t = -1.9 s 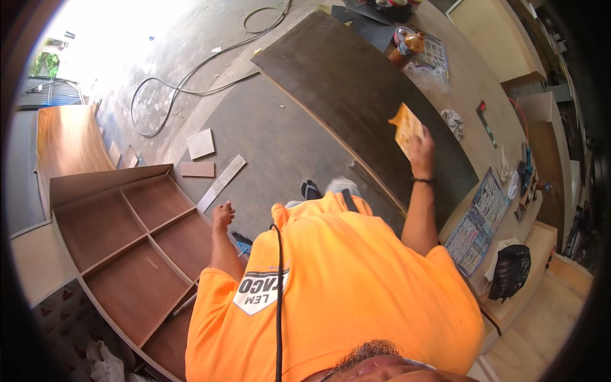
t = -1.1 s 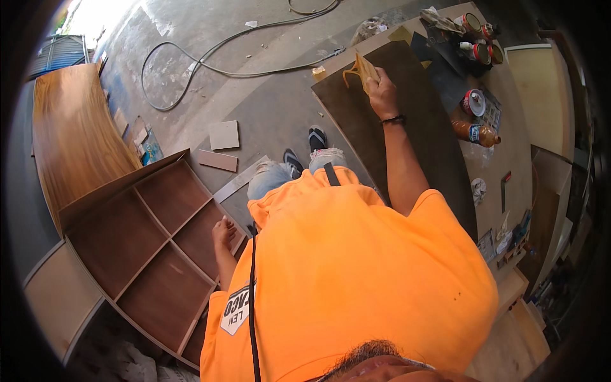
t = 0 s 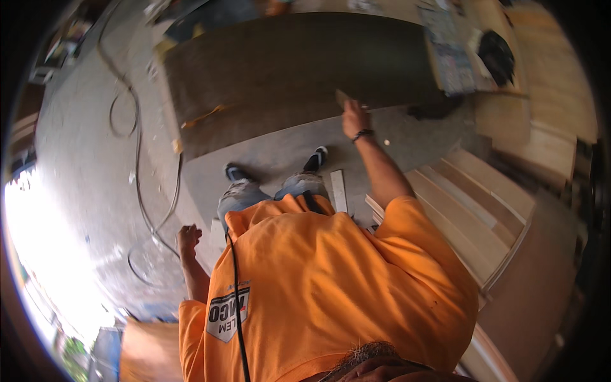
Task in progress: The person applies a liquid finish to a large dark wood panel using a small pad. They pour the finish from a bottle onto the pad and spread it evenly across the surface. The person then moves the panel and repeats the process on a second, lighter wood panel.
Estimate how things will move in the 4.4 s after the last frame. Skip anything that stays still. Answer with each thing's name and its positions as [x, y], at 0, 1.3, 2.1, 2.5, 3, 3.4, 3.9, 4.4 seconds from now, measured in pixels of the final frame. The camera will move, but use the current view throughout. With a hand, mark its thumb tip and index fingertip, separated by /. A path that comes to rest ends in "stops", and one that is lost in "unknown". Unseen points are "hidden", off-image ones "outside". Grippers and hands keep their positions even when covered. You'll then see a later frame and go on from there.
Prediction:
small flat glue-stained spreader: [344, 98] [438, 92] [395, 72] [405, 93] [422, 111] [407, 68] [399, 68] [412, 110]
large thin dark panel: [301, 69] [301, 69] [331, 102] stops
left hand: [193, 223]/[196, 227] [405, 109]/[402, 115] [391, 98]/[389, 108] [389, 100]/[381, 112] [388, 103]/[384, 112] [385, 106]/[380, 112] [386, 105]/[383, 110] [379, 110]/[381, 113]
right hand: [348, 111]/[348, 104] [443, 100]/[439, 94] [401, 75]/[397, 74] [410, 95]/[408, 95] [427, 111]/[423, 111] [413, 75]/[408, 70] [404, 72]/[402, 70] [414, 115]/[411, 115]

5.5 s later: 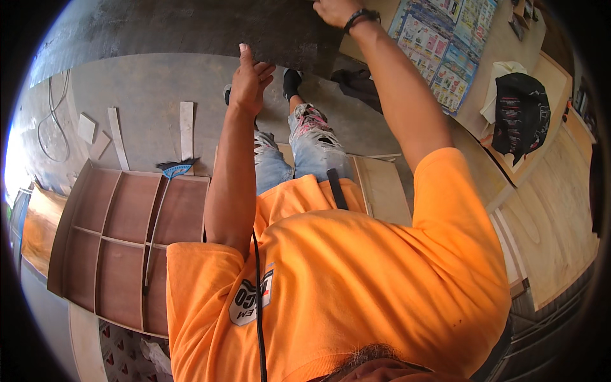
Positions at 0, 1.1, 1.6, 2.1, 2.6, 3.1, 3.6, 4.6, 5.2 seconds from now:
small flat glue-stained spreader: hidden [338, 27] [325, 26] [372, 72] [352, 54] [374, 120] [459, 133] hidden hidden
large thin dark panel: [200, 23] outside outside outside outside outside hidden hidden hidden
left hand: [242, 47]/[261, 61] [248, 47]/[258, 61] [243, 45]/[248, 60] [239, 48]/[246, 62] [232, 42]/[241, 56] [232, 51]/[248, 64] [222, 125]/[223, 125] [149, 217]/[157, 214] [78, 207]/[80, 206]
right hand: [321, 3]/[315, 1] [343, 40]/[340, 33] [332, 35]/[329, 29] [377, 83]/[371, 79] [362, 58]/[355, 49] [392, 126]/[380, 106] [477, 157]/[476, 126] unknown

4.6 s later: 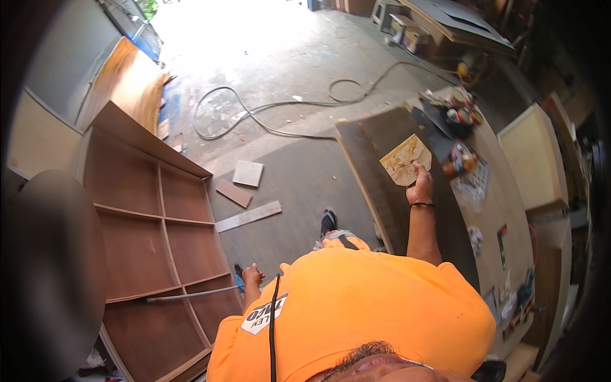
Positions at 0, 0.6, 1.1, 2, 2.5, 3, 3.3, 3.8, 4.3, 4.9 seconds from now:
small flat glue-stained spreader: [406, 159] [378, 103] [385, 165] [371, 147] [365, 122] [366, 114] [364, 127] [364, 125] [366, 124] [355, 127]
large thin dark panel: [415, 196] [415, 196] [415, 196] [398, 198] stops
left hand: [256, 263]/[260, 269] [238, 188]/[238, 190] [284, 93]/[283, 96] [334, 132]/[336, 135] stops
right hand: [416, 163]/[415, 156] [382, 106]/[382, 107] [385, 165]/[386, 168] [366, 144]/[365, 150] [361, 120]/[360, 126] [370, 111]/[368, 118] [360, 129]/[360, 132] [361, 124]/[360, 129] [364, 124]/[364, 128] [353, 127]/[353, 132]

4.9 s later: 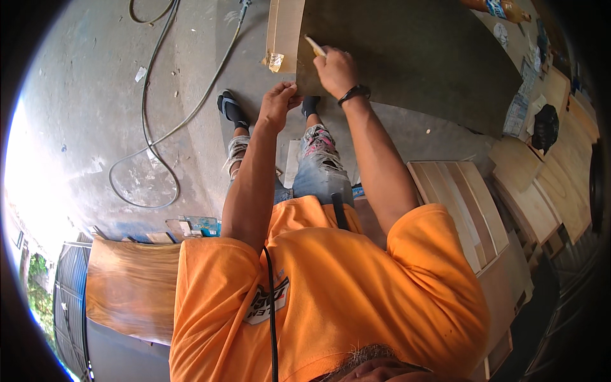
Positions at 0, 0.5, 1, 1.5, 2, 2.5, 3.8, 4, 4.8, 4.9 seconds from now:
small flat glue-stained spreader: [316, 47] [292, 75] [342, 38] [325, 58] [313, 97] [372, 50] [309, 32] [349, 46] [299, 57] [299, 65]
large thin dark panel: [418, 50] [418, 54] [414, 50] [417, 55] [417, 56] [417, 60] [392, 46] [394, 47] [393, 54] [393, 56]
left hand: [294, 85]/[298, 85] [253, 79]/[302, 84] [284, 78]/[296, 84] [275, 63]/[305, 80] [272, 49]/[310, 71] [273, 61]/[287, 70] [263, 82]/[268, 83] [266, 80]/[270, 82] [273, 80]/[278, 81] [274, 77]/[279, 79]
right hand: [319, 54]/[321, 56] [299, 73]/[306, 77] [348, 48]/[351, 47] [332, 61]/[332, 60] [323, 104]/[319, 99] [379, 61]/[377, 56] [324, 36]/[317, 33] [360, 57]/[351, 48] [307, 62]/[305, 60] [306, 70]/[305, 69]

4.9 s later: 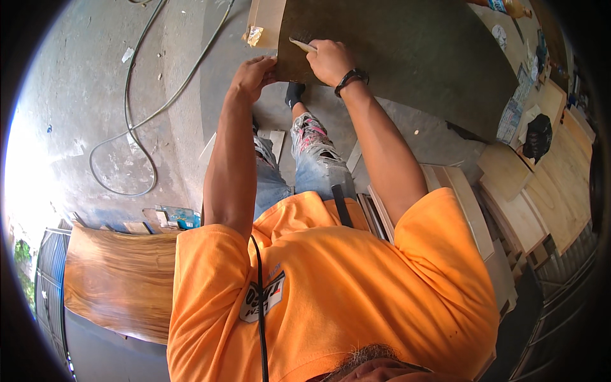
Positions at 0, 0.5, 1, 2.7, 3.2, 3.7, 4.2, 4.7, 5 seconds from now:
small flat glue-stained spreader: [305, 46] [294, 99] [370, 36] [385, 55] [332, 33] [286, 44] [273, 72] [313, 88] [326, 44]
large thin dark panel: [411, 50] [412, 51] [419, 54] [418, 58] [379, 45] [380, 50] [376, 45] [370, 46] [380, 50]
left hand: [274, 57]/[280, 60] [282, 36]/[285, 47] [265, 58]/[271, 61] [252, 66]/[262, 74] [235, 79]/[248, 82] [233, 70]/[248, 74] [231, 68]/[253, 73] [231, 70]/[250, 74] [233, 69]/[247, 73]
right hand: [313, 51]/[311, 51] [305, 101]/[301, 98] [375, 53]/[375, 43] [390, 67]/[388, 57] [333, 44]/[336, 41] [293, 52]/[295, 49] [282, 80]/[284, 77] [324, 92]/[321, 87] [333, 54]/[334, 49]

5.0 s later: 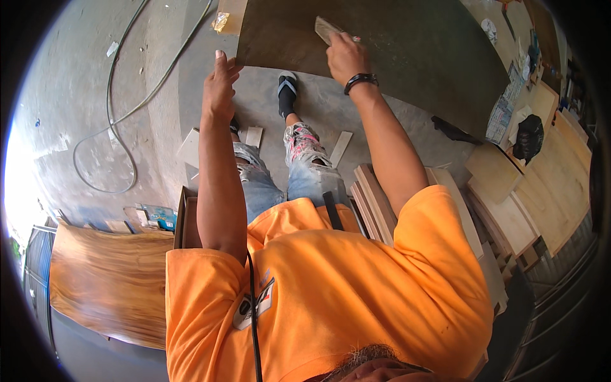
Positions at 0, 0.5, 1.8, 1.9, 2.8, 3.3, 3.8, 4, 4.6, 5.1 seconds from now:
small flat glue-stained spreader: [327, 31] [315, 32] [320, 31] [306, 40] [360, 50] [313, 38] [290, 80] [289, 105] [336, 41] [310, 78]
large thin dark panel: [391, 40] [391, 44] [375, 51] [373, 51] [372, 47] [342, 51] [343, 55] [344, 54] [343, 55] [347, 59]
left hand: [219, 55]/[235, 61] [224, 54]/[233, 60] [246, 66]/[263, 75] [245, 66]/[262, 75] [269, 66]/[281, 79] [264, 71]/[272, 83] [250, 72]/[265, 82] [248, 72]/[266, 82] [283, 74]/[292, 85] [274, 77]/[288, 86]
right hand: [335, 43]/[336, 36] [323, 40]/[322, 38] [327, 39]/[326, 37] [315, 47]/[314, 45] [363, 62]/[360, 53] [318, 50]/[320, 45] [298, 92]/[297, 84] [300, 111]/[298, 104] [337, 54]/[338, 49] [320, 88]/[318, 80]

